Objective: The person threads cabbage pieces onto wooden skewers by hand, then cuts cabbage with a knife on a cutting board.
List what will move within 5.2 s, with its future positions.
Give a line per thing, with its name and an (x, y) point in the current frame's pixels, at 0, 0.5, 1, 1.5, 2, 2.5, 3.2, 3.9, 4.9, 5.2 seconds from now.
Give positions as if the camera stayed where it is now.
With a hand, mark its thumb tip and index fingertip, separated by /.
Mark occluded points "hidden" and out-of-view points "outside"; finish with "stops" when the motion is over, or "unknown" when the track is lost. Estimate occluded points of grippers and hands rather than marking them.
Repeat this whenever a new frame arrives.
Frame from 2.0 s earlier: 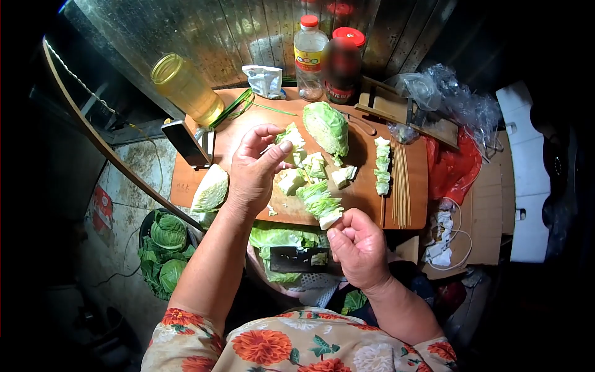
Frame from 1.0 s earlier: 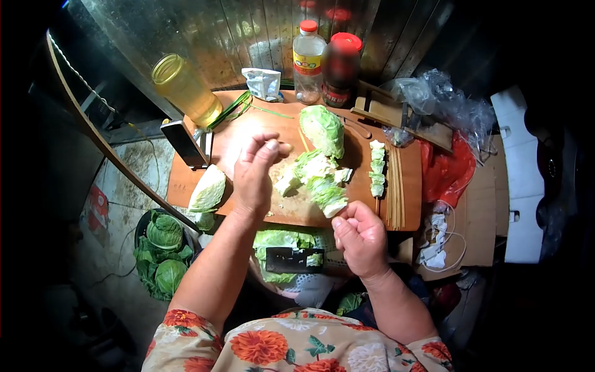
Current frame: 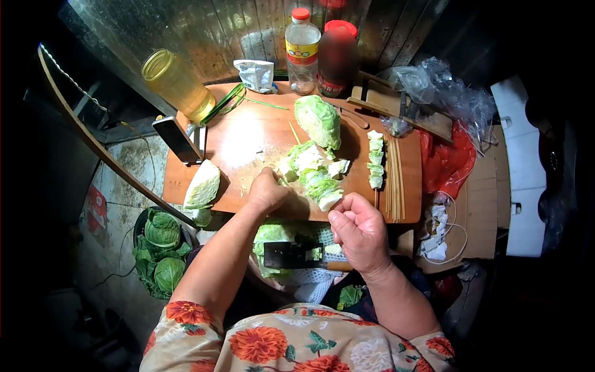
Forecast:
wooden skewer with cabbage: (316, 179) (285, 195) (287, 196) (290, 196) (296, 192) (283, 185) (285, 197) (323, 185) (359, 165) (360, 164)
cabbage piece: (309, 161) (277, 179) (280, 181) (285, 181) (292, 178) (281, 174) hidden hidden hidden hidden
cabbage piece: (284, 172) (255, 145) (248, 134) (260, 141) (278, 152) (271, 152) (274, 160) (313, 158) hidden hidden
left hand: (287, 189)/(273, 176) (248, 151)/(249, 136) (252, 148)/(239, 127) (258, 144)/(250, 131) (277, 158)/(271, 147) (242, 132)/(256, 131) (261, 141)/(280, 154) (304, 149)/(299, 148) (282, 166)/(276, 157) (290, 168)/(287, 164)
right hand: (332, 214)/(334, 218) (311, 231)/(314, 233) (311, 232)/(314, 231) (312, 235)/(316, 235) (314, 231)/(320, 233) (306, 230)/(312, 230) (300, 236)/(306, 241) (334, 232)/(329, 225) (375, 191)/(378, 198) (401, 191)/(401, 193)

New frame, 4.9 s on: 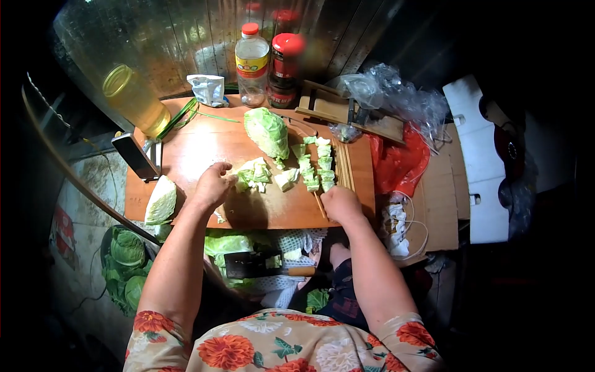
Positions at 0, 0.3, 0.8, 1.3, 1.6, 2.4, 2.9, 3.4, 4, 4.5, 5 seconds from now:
wooden skewer: hidden hidden hidden (299, 165) (257, 199) (238, 199) (241, 197) (256, 181) (258, 179) (288, 161) (293, 160)
cabbage piece: hidden (241, 182) (239, 185) (234, 175) (230, 167) (213, 158) (220, 159) (258, 193) (263, 197) (296, 183) (300, 185)
left hand: (234, 178)/(228, 169) (242, 180)/(239, 175) (241, 183)/(235, 182) (249, 192)/(236, 191) (228, 166)/(227, 167) (208, 158)/(207, 155) (224, 164)/(215, 153) (265, 198)/(256, 183) (267, 201)/(259, 190) (241, 151)/(239, 149) (248, 177)/(244, 176)
right hand: (326, 196)/(330, 203) (352, 194)/(353, 196) (352, 195)/(356, 197) (311, 209)/(317, 210) (278, 231)/(285, 231) (265, 232)/(274, 230) (257, 226)/(268, 231) (267, 218)/(272, 223) (270, 212)/(268, 222) (302, 199)/(295, 207) (307, 202)/(300, 211)

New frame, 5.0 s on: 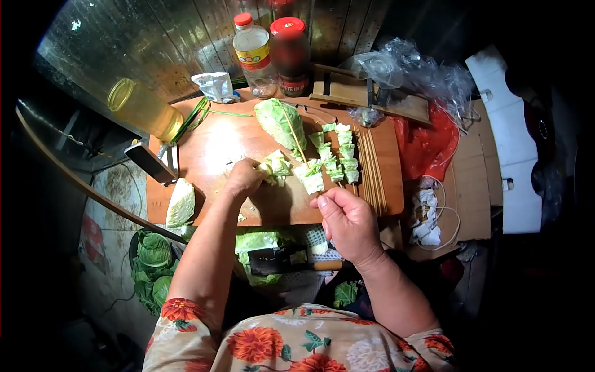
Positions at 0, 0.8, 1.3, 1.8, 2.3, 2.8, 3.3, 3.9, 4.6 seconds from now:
wooden skewer: (302, 154) (270, 180) (258, 186) (257, 187) (260, 186) (262, 186) (278, 171) (323, 147) (353, 144)
cabbage piece: (312, 181) (285, 201) (277, 207) (278, 209) (278, 208) (277, 210) (290, 197) (334, 172) (361, 172)
cabbage piece: (265, 169) (242, 152) (230, 148) (230, 145) (229, 144) (237, 143) (279, 175) (324, 148) (354, 148)
left hand: (265, 172)/(262, 171) (239, 155)/(238, 148) (224, 152)/(231, 141) (227, 150)/(227, 140) (232, 150)/(223, 138) (241, 154)/(231, 142) (275, 186)/(269, 171) (269, 155)/(271, 147) (312, 166)/(307, 168)
right hand: (321, 200)/(314, 209) (296, 218)/(296, 223) (289, 228)/(293, 231) (290, 230)/(293, 232) (288, 228)/(289, 232) (288, 229)/(285, 237) (297, 211)/(294, 223) (335, 191)/(325, 199) (367, 191)/(357, 199)

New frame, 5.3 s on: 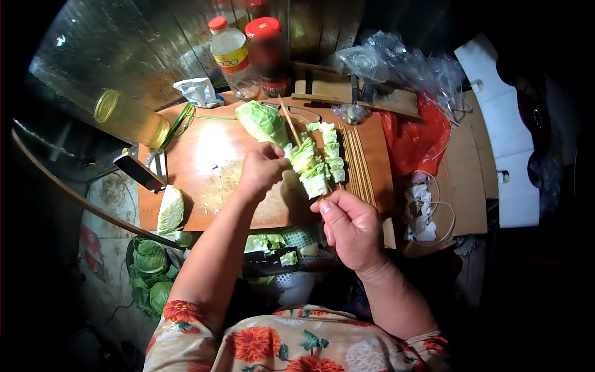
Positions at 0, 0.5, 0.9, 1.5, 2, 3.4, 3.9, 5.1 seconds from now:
wooden skewer: (304, 155) (222, 183) (212, 186) (234, 172) (254, 158) (239, 182) (236, 182) (253, 166)
cabbage piece: (315, 183) (242, 209) (231, 209) (246, 198) (267, 183) (257, 206) (255, 206) (268, 193)
cabbage piece: (304, 157) (226, 189) (216, 190) (236, 179) (256, 163) (243, 190) (241, 189) (255, 172)
cabbage piece: (286, 152) (197, 137) (188, 143) (232, 162) (249, 147) (235, 174) (232, 174) hidden
cabbage piece: hidden hidden hidden hidden (253, 171) (220, 139) (212, 133) (251, 145)
left hand: (287, 161)/(283, 157) (193, 145)/(195, 137) (185, 151)/(185, 136) (222, 170)/(228, 153) (246, 161)/(246, 164) (210, 143)/(213, 138) (207, 142)/(204, 133) (237, 157)/(237, 139)
right hand: (325, 204)/(316, 213) (255, 225)/(254, 232) (242, 223)/(241, 232) (254, 214)/(252, 225) (279, 199)/(272, 211) (269, 225)/(270, 234) (267, 223)/(265, 230) (280, 207)/(274, 220)

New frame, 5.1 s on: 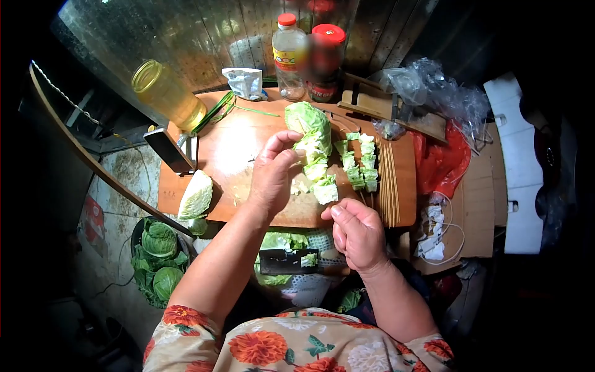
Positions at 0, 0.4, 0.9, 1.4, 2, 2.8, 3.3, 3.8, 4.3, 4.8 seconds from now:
wooden skewer: (315, 165) (334, 159) (337, 162) (297, 175) (295, 177) (304, 175) (352, 144) (358, 155) (329, 164) (282, 175)
cabbage piece: (325, 192) (343, 185) (347, 187) (311, 202) (310, 202) (316, 202) (359, 177) (368, 184) (342, 195) (302, 205)
cabbage piece: (316, 170) (335, 163) (338, 166) (300, 182) (297, 183) (306, 182) hidden hidden hidden hidden
cabbage piece: (308, 144) (328, 137) (330, 140) (287, 155) (286, 155) hidden hidden hidden hidden hidden
cabbage piece: hidden (303, 161) (302, 163) (273, 129) (275, 127) (292, 144) (345, 112) (349, 123) (320, 135) (269, 152)
pale cabbage piece: (326, 183) (326, 183) (326, 183) (326, 183) (326, 183) (326, 183) (326, 183) (314, 166) (302, 147) (245, 126)
left hand: (295, 153)/(297, 135) (295, 150)/(294, 148) (302, 164)/(297, 159) (266, 133)/(263, 126) (269, 133)/(264, 120) (277, 145)/(279, 133) (295, 157)/(298, 150) (327, 184)/(322, 173) (305, 151)/(305, 142) (247, 128)/(249, 117)
right hand: (336, 206)/(328, 218) (355, 201)/(343, 211) (358, 205)/(346, 215) (323, 217)/(316, 228) (324, 216)/(316, 228) (327, 216)/(321, 229) (373, 197)/(360, 208) (377, 204)/(366, 215) (356, 213)/(346, 226) (318, 221)/(311, 233)

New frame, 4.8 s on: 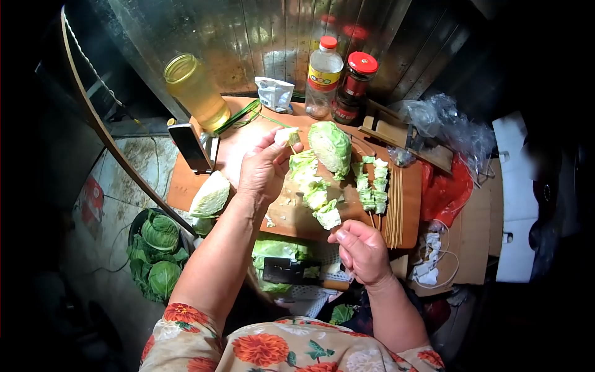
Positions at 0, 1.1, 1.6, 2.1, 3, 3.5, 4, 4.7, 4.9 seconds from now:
wooden skewer: (312, 188) (307, 193) (308, 196) (313, 192) (256, 184) (224, 175) (274, 191) (236, 182) (236, 182)
cleaver with wooden handle: (292, 272) (292, 272) (292, 272) (292, 272) (293, 269) (301, 248) (265, 209) (281, 212) (281, 215)
cabbage piece: (327, 217) (312, 221) (311, 223) (316, 218) hidden hidden hidden hidden hidden
pale cabbage piece: (286, 138) (290, 147) (297, 156) (304, 157) hidden hidden hidden hidden hidden
left hand: (282, 139)/(283, 128) (297, 145)/(291, 136) (300, 153)/(296, 146) (303, 156)/(301, 143) (248, 183)/(239, 152) (217, 173)/(208, 151) (256, 191)/(253, 182) (237, 185)/(221, 166) (233, 187)/(221, 165)
right hand: (340, 232)/(332, 243) (317, 231)/(313, 245) (316, 231)/(311, 244) (319, 227)/(315, 237) (323, 288)/(325, 281) (324, 280)/(330, 273) (302, 254)/(315, 250) (314, 264)/(326, 258) (303, 276)/(312, 273)

